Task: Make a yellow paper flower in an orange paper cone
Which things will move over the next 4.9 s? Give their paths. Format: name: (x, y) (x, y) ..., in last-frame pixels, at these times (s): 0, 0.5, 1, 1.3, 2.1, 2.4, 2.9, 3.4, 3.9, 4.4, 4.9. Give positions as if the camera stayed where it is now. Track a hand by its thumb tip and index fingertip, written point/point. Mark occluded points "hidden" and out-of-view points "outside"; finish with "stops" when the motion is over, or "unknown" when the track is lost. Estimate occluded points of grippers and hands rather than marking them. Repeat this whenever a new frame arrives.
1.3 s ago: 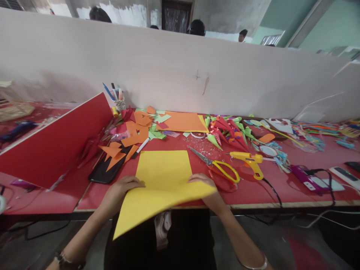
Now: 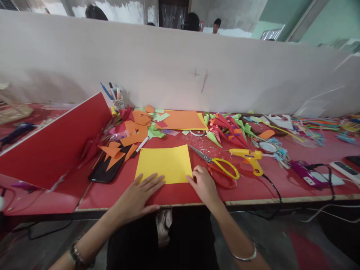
yellow paper sheet: (164, 164) (164, 166) (164, 165) (164, 166) (170, 162) (165, 184) (163, 185) (176, 185) (171, 161) (165, 153) (165, 164)
left hand: (159, 207)/(166, 182) (131, 208)/(139, 184) (129, 205)/(139, 185) (127, 200)/(137, 187) (166, 166)/(165, 167) (173, 159)/(166, 164) (159, 163)/(154, 170) (149, 158)/(147, 164) (129, 159)/(150, 155) (163, 164)/(165, 163) (177, 195)/(172, 180)
right hand: (188, 175)/(193, 182) (174, 182)/(172, 171) (168, 193)/(165, 183) (196, 188)/(192, 181) (180, 164)/(180, 168) (181, 158)/(182, 164) (189, 164)/(185, 160) (194, 162)/(196, 168) (209, 149)/(208, 156) (173, 172)/(181, 165) (163, 206)/(168, 179)

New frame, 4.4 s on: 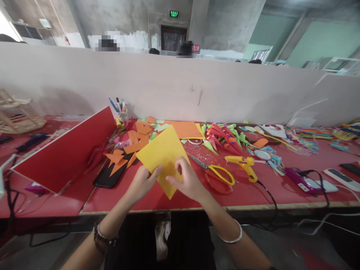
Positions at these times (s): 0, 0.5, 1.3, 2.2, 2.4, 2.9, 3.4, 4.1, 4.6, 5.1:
yellow paper sheet: (164, 157) (162, 167) (167, 173) (168, 182) (168, 182) (167, 182) (168, 183) (151, 181) (152, 182) (147, 182)
yellow paper half-sheet: hidden hidden hidden hidden hidden hidden hidden (193, 181) (210, 178) (179, 160)
left hand: (162, 167)/(164, 167) (172, 191)/(170, 181) (134, 155)/(140, 160) (165, 167)/(168, 160) (166, 164)/(169, 158) (167, 163)/(169, 158) (166, 173)/(170, 165) (165, 171)/(169, 163) (166, 171)/(168, 161) (167, 169)/(169, 171)
right hand: (171, 175)/(178, 169) (161, 203)/(166, 180) (198, 148)/(195, 154) (197, 163)/(199, 155) (198, 166)/(200, 157) (197, 174)/(198, 162) (198, 176)/(207, 162) (208, 184)/(208, 171) (224, 183)/(218, 176) (194, 170)/(197, 156)

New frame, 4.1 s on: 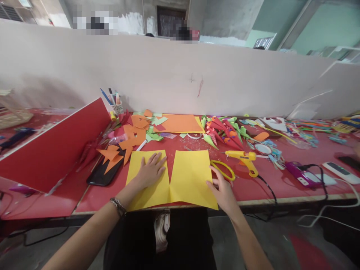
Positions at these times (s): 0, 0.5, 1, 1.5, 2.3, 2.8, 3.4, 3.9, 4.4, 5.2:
yellow paper sheet: (148, 181) (148, 181) (141, 183) stops
yellow paper half-sheet: (192, 178) (210, 175) (178, 157) (172, 164) stops
left hand: (163, 167)/(167, 158) (164, 167)/(167, 157) (165, 166)/(167, 168) (168, 173)/(167, 168) (171, 181)/(173, 183) (172, 181)/(173, 182) stops
right hand: (208, 181)/(209, 167) (225, 180)/(218, 172) (194, 167)/(198, 152) (173, 174)/(172, 155) (177, 163)/(177, 155) (177, 164)/(178, 155) (177, 163)/(177, 156) (182, 158)/(179, 152) (181, 158)/(178, 153) (180, 159)/(178, 156)

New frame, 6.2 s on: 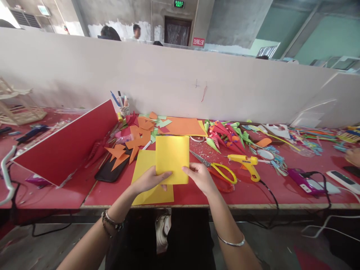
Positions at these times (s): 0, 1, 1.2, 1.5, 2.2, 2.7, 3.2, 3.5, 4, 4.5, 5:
yellow paper half-sheet: (172, 159) (167, 167) (167, 167) (167, 169) (173, 175) (174, 176) (176, 169) (176, 166) (183, 157) (172, 197) (171, 176)
left hand: (173, 173)/(174, 176) (168, 167)/(169, 166) (169, 168)/(169, 167) (167, 167)/(168, 167) (173, 172)/(175, 169) (172, 170)/(174, 167) (173, 181)/(174, 194) (169, 178)/(166, 180) (162, 177)/(156, 154) (159, 198)/(169, 192) (158, 185)/(152, 193)
right hand: (183, 168)/(178, 168) (183, 166)/(178, 174) (182, 165)/(182, 175) (182, 166)/(185, 176) (182, 159)/(177, 158) (183, 159)/(177, 156) (189, 155)/(189, 145) (189, 158)/(190, 150) (197, 170)/(193, 168) (191, 194)/(185, 193) (188, 181)/(191, 189)

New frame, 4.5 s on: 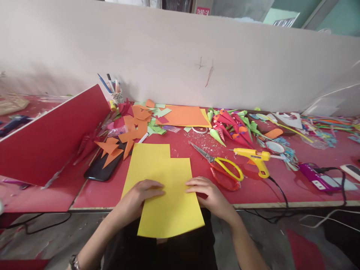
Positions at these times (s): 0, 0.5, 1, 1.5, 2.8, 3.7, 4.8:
yellow paper half-sheet: (170, 198) (169, 173) (170, 172) (170, 173) (167, 173) (167, 180) (174, 168)
left hand: (156, 200)/(167, 193) (155, 184)/(148, 192) (154, 179)/(146, 190) (152, 177)/(146, 187) (150, 188)/(160, 168) (149, 189)/(159, 168) (172, 184)/(178, 169)
right hand: (192, 195)/(185, 193) (189, 179)/(192, 187) (189, 176)/(193, 186) (189, 176)/(193, 186) (190, 176)/(192, 183) (168, 201)/(165, 189) (188, 177)/(185, 179)

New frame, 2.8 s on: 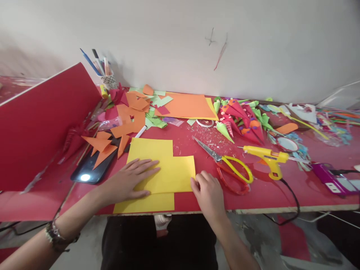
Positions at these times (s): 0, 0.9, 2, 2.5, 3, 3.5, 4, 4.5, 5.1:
yellow paper half-sheet: (169, 175) (168, 183) (176, 171) (180, 198) (182, 200) (172, 203) (160, 188) (169, 167) (181, 163)
left hand: (149, 192)/(160, 169) (147, 193)/(160, 169) (175, 190)/(181, 172) (179, 174)/(172, 181) (136, 161)/(137, 162) (177, 185)/(167, 187) (142, 176)/(133, 188) (162, 171)/(154, 154) (182, 189)/(177, 176)
right hand: (194, 178)/(197, 185) (169, 208)/(166, 194) (193, 182)/(189, 183) (193, 179)/(193, 184) (213, 176)/(211, 181) (187, 180)/(186, 186) (221, 160)/(215, 164) (191, 169)/(187, 175) (176, 189)/(179, 186)

